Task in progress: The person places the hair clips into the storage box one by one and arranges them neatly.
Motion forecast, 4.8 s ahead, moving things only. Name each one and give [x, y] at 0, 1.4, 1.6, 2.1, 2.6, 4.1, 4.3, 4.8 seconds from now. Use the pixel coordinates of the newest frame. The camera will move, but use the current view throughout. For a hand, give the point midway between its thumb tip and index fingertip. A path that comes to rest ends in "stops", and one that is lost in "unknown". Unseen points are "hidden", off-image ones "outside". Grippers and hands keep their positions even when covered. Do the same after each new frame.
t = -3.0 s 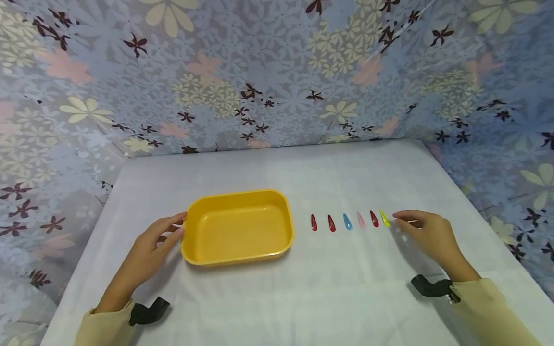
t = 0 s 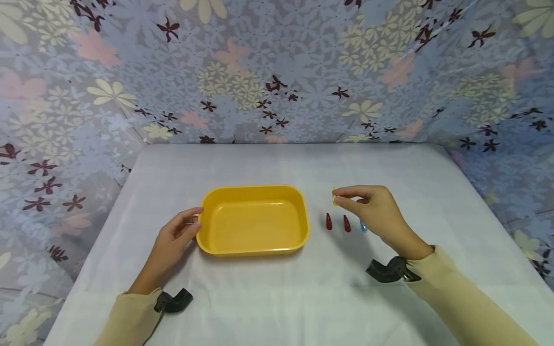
yellow hair clip: [335, 199] [250, 214] [237, 216] [225, 223] stops
right hand: [339, 196] [255, 211] [244, 213] [231, 218] [224, 225] [342, 165] [377, 175] [399, 204]

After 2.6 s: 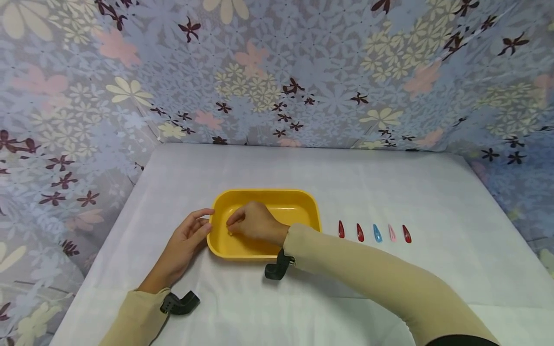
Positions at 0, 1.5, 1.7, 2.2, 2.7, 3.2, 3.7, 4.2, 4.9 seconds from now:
right hand: [235, 228] [359, 173] [396, 185] [417, 215] [417, 228] stops

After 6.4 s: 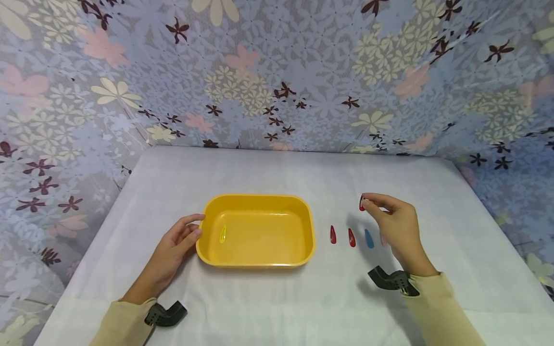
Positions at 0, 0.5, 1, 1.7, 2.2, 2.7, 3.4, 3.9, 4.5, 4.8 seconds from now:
dark red hair clip: [362, 203] [339, 205] [314, 210] [285, 216] [252, 215] [236, 222] [234, 231] stops
right hand: [368, 198] [344, 202] [319, 208] [290, 216] [257, 214] [241, 220] [237, 226] [235, 228] [238, 231] [238, 231]

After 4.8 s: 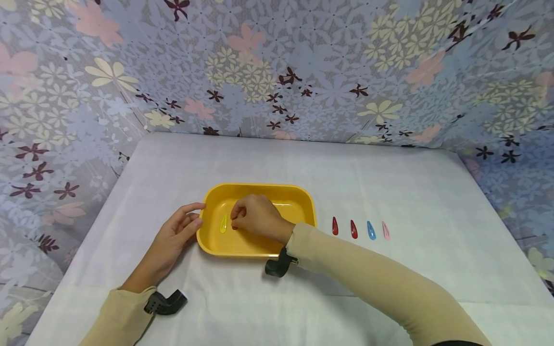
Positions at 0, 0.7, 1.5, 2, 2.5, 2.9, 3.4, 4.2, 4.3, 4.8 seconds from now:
pink hair clip: [385, 230] [385, 230] [385, 230] [388, 226] [388, 227] [388, 228] [389, 232] [389, 230] [389, 229] [396, 217]
right hand: [240, 223] [274, 186] [401, 218] [393, 227] [392, 228] [392, 229] [393, 228] [394, 224] [394, 223] [400, 212]

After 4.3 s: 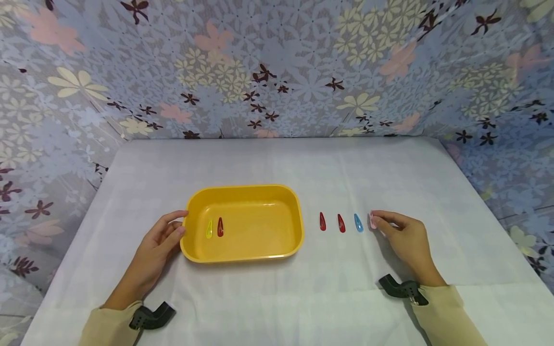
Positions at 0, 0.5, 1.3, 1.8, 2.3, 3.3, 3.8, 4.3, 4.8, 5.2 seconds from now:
pink hair clip: [373, 221] [378, 209] [356, 196] [342, 191] [317, 186] [269, 197] [247, 214] [230, 228] [226, 230] [227, 231]
right hand: [379, 215] [384, 203] [363, 190] [349, 187] [324, 181] [275, 192] [252, 209] [234, 223] stops

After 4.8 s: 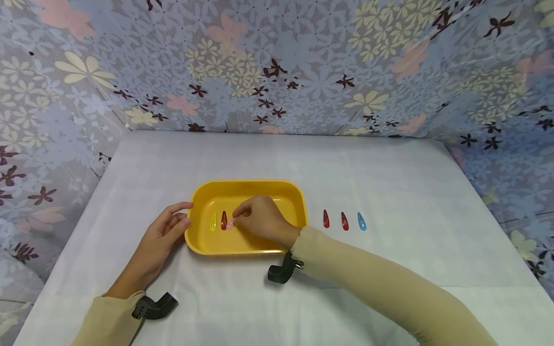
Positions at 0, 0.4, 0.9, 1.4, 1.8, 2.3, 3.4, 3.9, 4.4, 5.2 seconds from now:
blue hair clip: [362, 221] [362, 221] [362, 221] [362, 221] [362, 221] [362, 221] [361, 218] [361, 218] [362, 225] [365, 209]
right hand: [242, 220] [243, 219] [245, 219] [265, 199] [345, 180] [379, 207] [365, 219] [366, 219] [367, 218] [371, 205]

